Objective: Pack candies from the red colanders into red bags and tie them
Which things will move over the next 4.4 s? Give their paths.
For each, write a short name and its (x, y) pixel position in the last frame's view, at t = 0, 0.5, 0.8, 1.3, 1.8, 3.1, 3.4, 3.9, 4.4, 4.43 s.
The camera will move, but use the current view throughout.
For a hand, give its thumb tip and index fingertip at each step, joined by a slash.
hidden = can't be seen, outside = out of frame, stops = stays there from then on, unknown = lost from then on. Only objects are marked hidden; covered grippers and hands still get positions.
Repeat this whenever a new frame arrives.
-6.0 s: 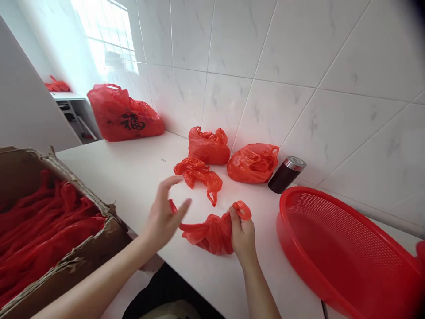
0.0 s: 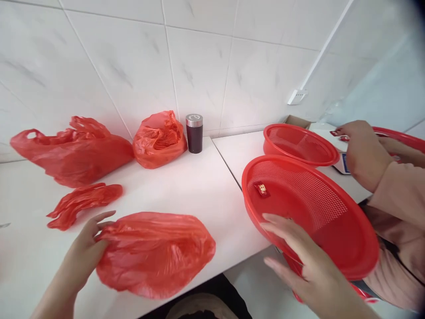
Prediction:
red plastic bag: (156, 253) (173, 267) (186, 279) (217, 308) (242, 261) (179, 253) (162, 252) (170, 259) (174, 258) (176, 258)
red colander: (309, 213) (275, 210) (227, 179) stops
handful of wrapped candies: (202, 201) (202, 201) (202, 201) (202, 201) (203, 184) (176, 232) (183, 228) (185, 238) stops
red and gold candy packet: (262, 190) (262, 190) (262, 190) (262, 190) (262, 190) (262, 190) (262, 190) (262, 190) (221, 184) (220, 180)
right hand: (270, 257)/(261, 233) (217, 195)/(216, 170) (213, 181)/(209, 165) (244, 205)/(233, 191) (202, 200)/(198, 171) (170, 237)/(165, 226) (188, 232)/(177, 222) (189, 228)/(172, 222) (226, 191)/(221, 184) (223, 187)/(219, 179)

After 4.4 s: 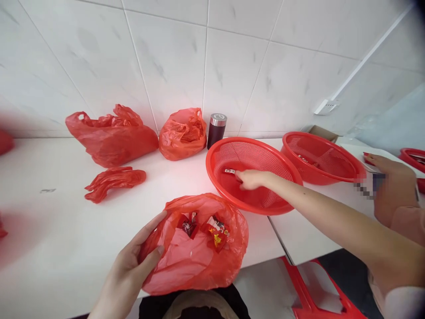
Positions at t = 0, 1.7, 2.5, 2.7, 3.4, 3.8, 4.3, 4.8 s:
red plastic bag: (197, 245) (173, 240) (170, 216) (176, 226) (175, 220) (178, 216) (158, 233) (187, 200)
handful of wrapped candies: (205, 229) (158, 242) hidden hidden hidden hidden hidden hidden
left hand: (167, 238)/(165, 213) (73, 236)/(77, 239) unknown
right hand: (240, 188)/(236, 180) (254, 188)/(238, 191) (257, 151)/(248, 152) (247, 160)/(240, 161) (233, 154)/(228, 155) (175, 142)/(169, 142) (185, 175)/(185, 162) (187, 163)/(174, 157)

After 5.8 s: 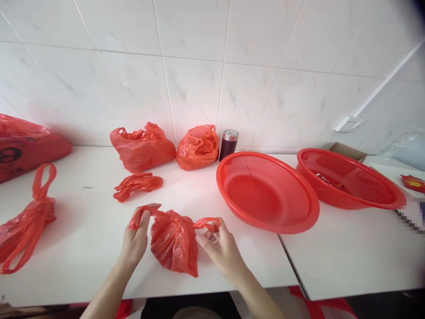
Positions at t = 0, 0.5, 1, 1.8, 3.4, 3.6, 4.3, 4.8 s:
red plastic bag: (175, 241) (191, 236) (193, 234) (190, 244) (58, 225) (57, 226) (54, 225) (51, 225)
left hand: (151, 210)/(158, 214) (170, 210)/(172, 216) (176, 210)/(176, 213) (163, 210)/(164, 208) (30, 219)/(24, 218) (18, 215)/(11, 217) unknown
right hand: (200, 234)/(210, 232) (212, 225)/(214, 224) (214, 224)/(217, 226) (232, 224)/(238, 242) (227, 230)/(228, 233) (226, 231)/(227, 233) (226, 232)/(226, 235) (223, 232)/(223, 236)

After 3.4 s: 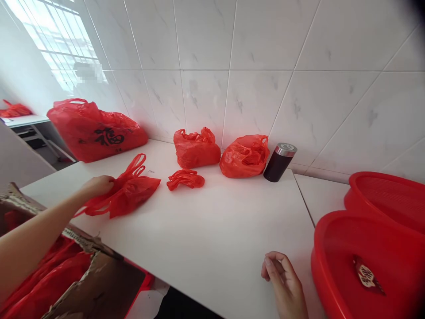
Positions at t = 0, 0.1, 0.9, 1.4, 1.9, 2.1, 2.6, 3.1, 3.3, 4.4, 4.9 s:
red plastic bag: (133, 193) (132, 193) (142, 192) (154, 190) stops
red plastic bag: (185, 180) (185, 180) (185, 180) (187, 179) (241, 225) (238, 217) (234, 203) (239, 205) (230, 203) (229, 217) (224, 231)
red colander: (372, 270) (372, 270) (372, 270) (372, 270) (372, 270) (372, 270) (372, 270) (372, 270) (372, 270) (372, 270) outside
right hand: (268, 259)/(267, 262) (267, 259)/(266, 261) (266, 259)/(264, 263) (263, 259)/(261, 263) (253, 235)/(253, 224) (270, 228)/(266, 233) (294, 231)/(292, 234) (238, 208)/(236, 208) (229, 217)/(232, 223) outside/(325, 283) (301, 258)/(306, 230)

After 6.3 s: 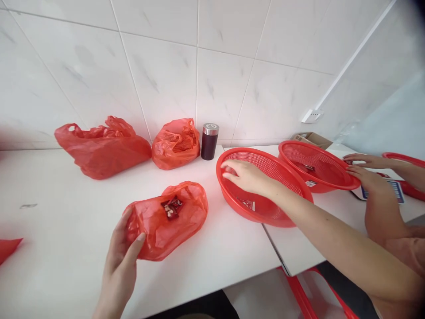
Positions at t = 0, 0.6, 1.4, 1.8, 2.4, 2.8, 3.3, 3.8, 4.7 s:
red plastic bag: (166, 222) (158, 219) (157, 222) (149, 226) (147, 226) (141, 221) (159, 198) (165, 203) (146, 220)
bunch of red and white candy packets: (246, 204) (247, 186) (158, 224) (158, 224) (158, 224) (136, 225) hidden hidden hidden
red candy packet with white label: (281, 205) (281, 205) (281, 205) (255, 185) (164, 197) hidden hidden hidden hidden
left hand: (147, 229)/(133, 209) (128, 235)/(116, 216) (124, 230)/(126, 226) (108, 236)/(112, 241) (107, 236)/(111, 239) (73, 243)/(78, 234) (91, 162)/(99, 143) unknown
right hand: (224, 180)/(219, 171) (243, 194)/(239, 191) (178, 188)/(177, 171) (258, 194)/(255, 188) (173, 199)/(175, 195) (188, 178)/(186, 180) (203, 128)/(211, 121) (224, 137)/(229, 133) (177, 161)/(176, 157)

